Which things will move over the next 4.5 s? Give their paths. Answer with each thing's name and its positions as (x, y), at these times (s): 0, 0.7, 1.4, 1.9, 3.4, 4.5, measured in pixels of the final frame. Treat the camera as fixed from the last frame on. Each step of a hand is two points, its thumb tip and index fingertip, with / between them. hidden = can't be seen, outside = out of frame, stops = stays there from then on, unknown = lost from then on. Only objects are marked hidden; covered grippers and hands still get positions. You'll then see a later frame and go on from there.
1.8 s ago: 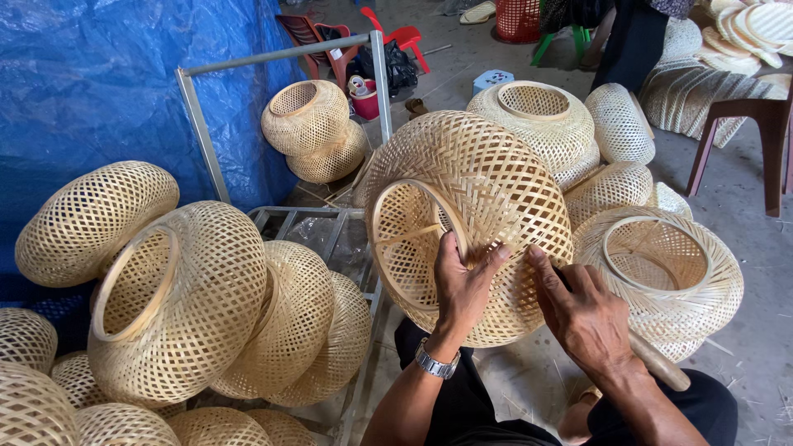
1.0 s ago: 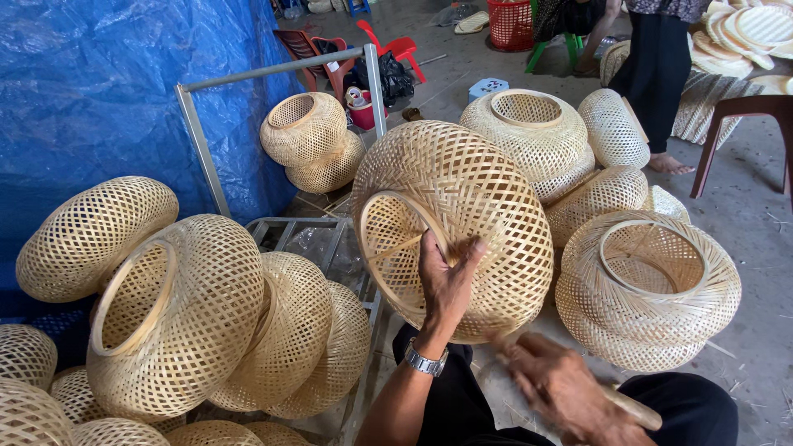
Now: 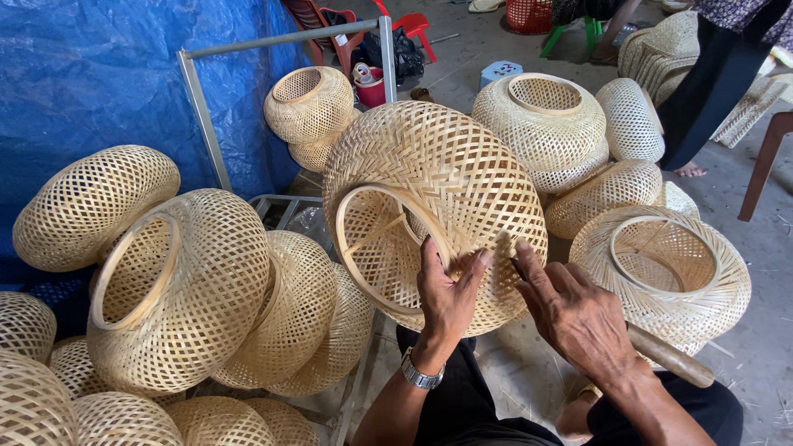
woven bamboo lampshade: (435, 217) (436, 227) (436, 228) (436, 229) (478, 241) (480, 238)
knife with wooden handle: (613, 323) (607, 321) (601, 318) (573, 330) (604, 278) (605, 282)
left hand: (486, 253)/(457, 239) (458, 243)/(450, 240) (479, 254)/(460, 237) (478, 253)/(461, 237) (477, 272)/(473, 243) (489, 269)/(483, 241)
right hand: (521, 293)/(526, 239) (528, 329)/(510, 299) (512, 288)/(517, 235) (500, 311)/(486, 277) (546, 289)/(532, 270) (531, 296)/(509, 271)

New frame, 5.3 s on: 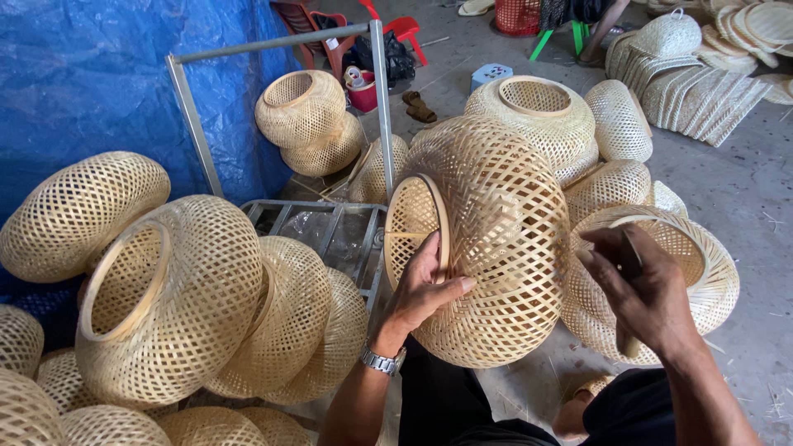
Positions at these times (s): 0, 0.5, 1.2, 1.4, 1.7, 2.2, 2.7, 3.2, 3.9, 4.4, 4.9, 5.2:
woven bamboo lampshade: (477, 240) (502, 242) (508, 217) (503, 217) (504, 215) (515, 225) (535, 245) (518, 231) (488, 253) (487, 256) (480, 252) (473, 248)
knife with wooden handle: (631, 287) (619, 366) (606, 368) (582, 359) (573, 357) (646, 312) (631, 283) (647, 285) (609, 283) (602, 291) (598, 322) (574, 320)
left hand: (472, 282)/(466, 232) (486, 270)/(475, 236) (531, 260)/(505, 245) (531, 264)/(499, 238) (531, 267)/(498, 235) (510, 263)/(486, 228) (513, 269)/(501, 237) (513, 282)/(500, 238) (481, 283)/(475, 244) (476, 288)/(473, 248) (461, 302)/(457, 261) (438, 222)/(436, 230)
right hand: (582, 262)/(582, 245) (611, 316)/(597, 310) (598, 335)/(580, 308) (569, 328)/(564, 282) (555, 326)/(557, 272) (595, 302)/(599, 269) (579, 308)/(574, 267) (596, 278)/(598, 253) (561, 302)/(534, 266) (558, 315)/(530, 267) (570, 303)/(570, 246) (534, 312)/(557, 253)

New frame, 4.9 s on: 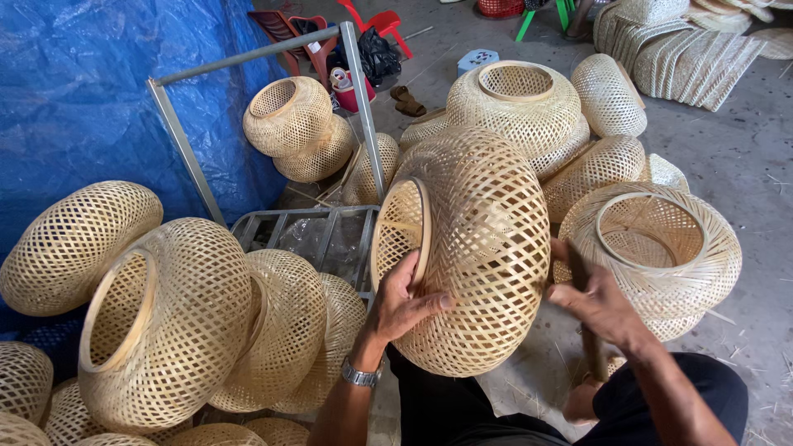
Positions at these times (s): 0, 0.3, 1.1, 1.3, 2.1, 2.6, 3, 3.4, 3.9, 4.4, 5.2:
woven bamboo lampshade: (462, 250) (457, 246) (464, 217) (464, 218) (462, 216) (481, 217) (501, 233) (523, 242) (539, 265) (529, 264) (512, 253)
knife with wooden handle: (587, 312) (563, 311) (583, 291) (576, 289) (564, 293) (605, 302) (606, 311) (611, 316) (625, 289) (666, 305) (633, 305)
left hand: (444, 303)/(442, 260) (418, 223)/(420, 230) (469, 249)/(455, 227) (467, 252)/(453, 226) (463, 259)/(450, 236) (457, 252)/(450, 244) (470, 257)/(464, 239) (472, 248)/(480, 246) (480, 247)/(492, 243) (475, 245)/(486, 246) (473, 249)/(478, 245)
right hand: (556, 295)/(557, 236) (522, 306)/(545, 243) (539, 285)/(547, 259) (538, 286)/(548, 259) (527, 291)/(533, 264) (555, 289)/(563, 272) (561, 305)/(587, 257) (569, 307)/(593, 260) (575, 311)/(571, 264) (608, 281)/(602, 237) (626, 295)/(626, 260)

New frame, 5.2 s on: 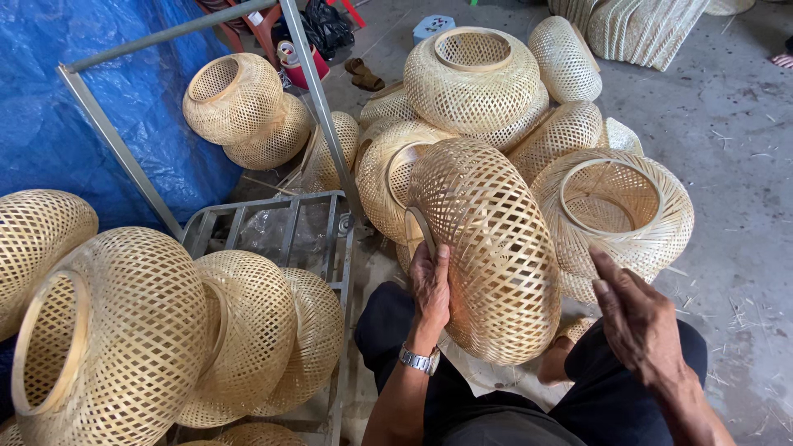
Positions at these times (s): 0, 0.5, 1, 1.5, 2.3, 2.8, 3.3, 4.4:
woven bamboo lampshade: (483, 249) (485, 237) (484, 242) (475, 237) (469, 243) (493, 231) (509, 228) (507, 242)
knife with wooden handle: (607, 302) (588, 303) (590, 303) (572, 308) (559, 317) (592, 342) hidden (656, 366)
left hand: (442, 248)/(448, 243) (441, 260)/(442, 242) (448, 269)/(449, 256) (453, 277)/(446, 263) (463, 286)/(451, 277) (449, 250)/(456, 251) (444, 231)/(451, 247) (465, 228)/(460, 247)
right hand: (600, 288)/(598, 252) (539, 306)/(547, 270) (539, 309)/(546, 277) (528, 313)/(537, 283) (513, 317)/(524, 288) (550, 321)/(576, 267) (600, 317)/(597, 276) (574, 317)/(563, 270)

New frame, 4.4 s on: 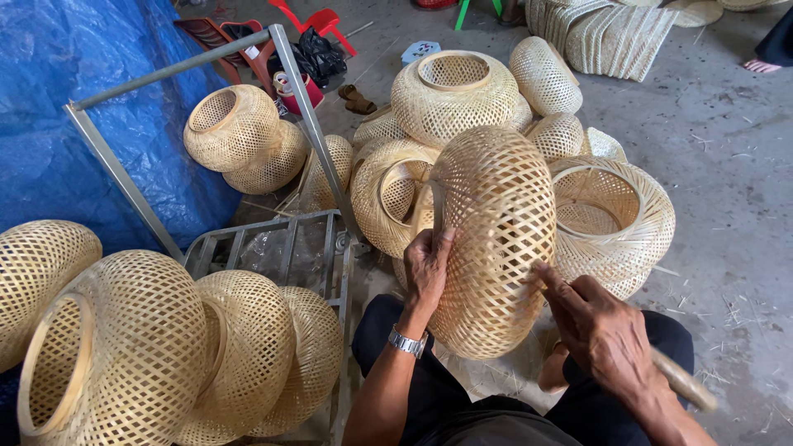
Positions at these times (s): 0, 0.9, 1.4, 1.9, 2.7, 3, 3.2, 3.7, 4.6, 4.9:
woven bamboo lampshade: (491, 242) (476, 222) (453, 204) (443, 211) (445, 195) (432, 197) (432, 203) (455, 212) (472, 229) (470, 222)
knife with wooden handle: (632, 347) (581, 331) (560, 315) (588, 354) (563, 321) (555, 320) (559, 318) (569, 312) (577, 311) (559, 305)
left hand: (450, 230)/(448, 249) (411, 234)/(425, 249) (416, 253)/(420, 245) (391, 252)/(402, 249) (408, 264)/(404, 244) (420, 266)/(411, 261) (415, 259)/(409, 259) (389, 239)/(408, 241) (407, 233)/(426, 241) (407, 232)/(425, 237)
right hand: (556, 307)/(541, 263) (547, 311)/(555, 262) (529, 297)/(538, 248) (555, 288)/(553, 257) (528, 307)/(536, 250) (524, 296)/(522, 262) (526, 292)/(527, 261) (546, 299)/(555, 257) (518, 290)/(510, 258) (532, 292)/(538, 248)

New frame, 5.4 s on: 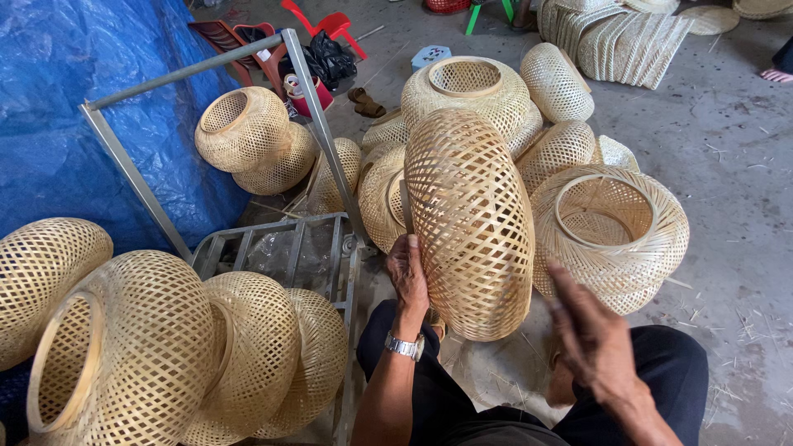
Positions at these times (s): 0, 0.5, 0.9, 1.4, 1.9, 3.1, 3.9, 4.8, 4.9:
woven bamboo lampshade: (470, 224) (468, 218) (482, 228) (487, 239) (480, 235) (482, 248) (490, 260) (480, 239) (480, 242)
knife with wooden handle: (585, 344) (596, 366) (560, 316) (556, 313) (610, 347) (590, 338) (613, 342) (573, 322) (566, 313)
left hand: (412, 238)/(422, 250) (398, 238)/(416, 233) (412, 249)/(429, 258) (418, 259)/(435, 265) (412, 253)/(431, 256) (419, 249)/(438, 258) (427, 250)/(444, 263) (417, 260)/(434, 262) (419, 263)/(434, 266)
right hand: (555, 313)/(558, 269) (582, 305)/(566, 290) (509, 314)/(522, 285) (508, 316)/(523, 289) (549, 321)/(559, 268) (556, 311)/(557, 273) (546, 315)/(544, 274) (531, 307)/(536, 282) (524, 304)/(530, 277)

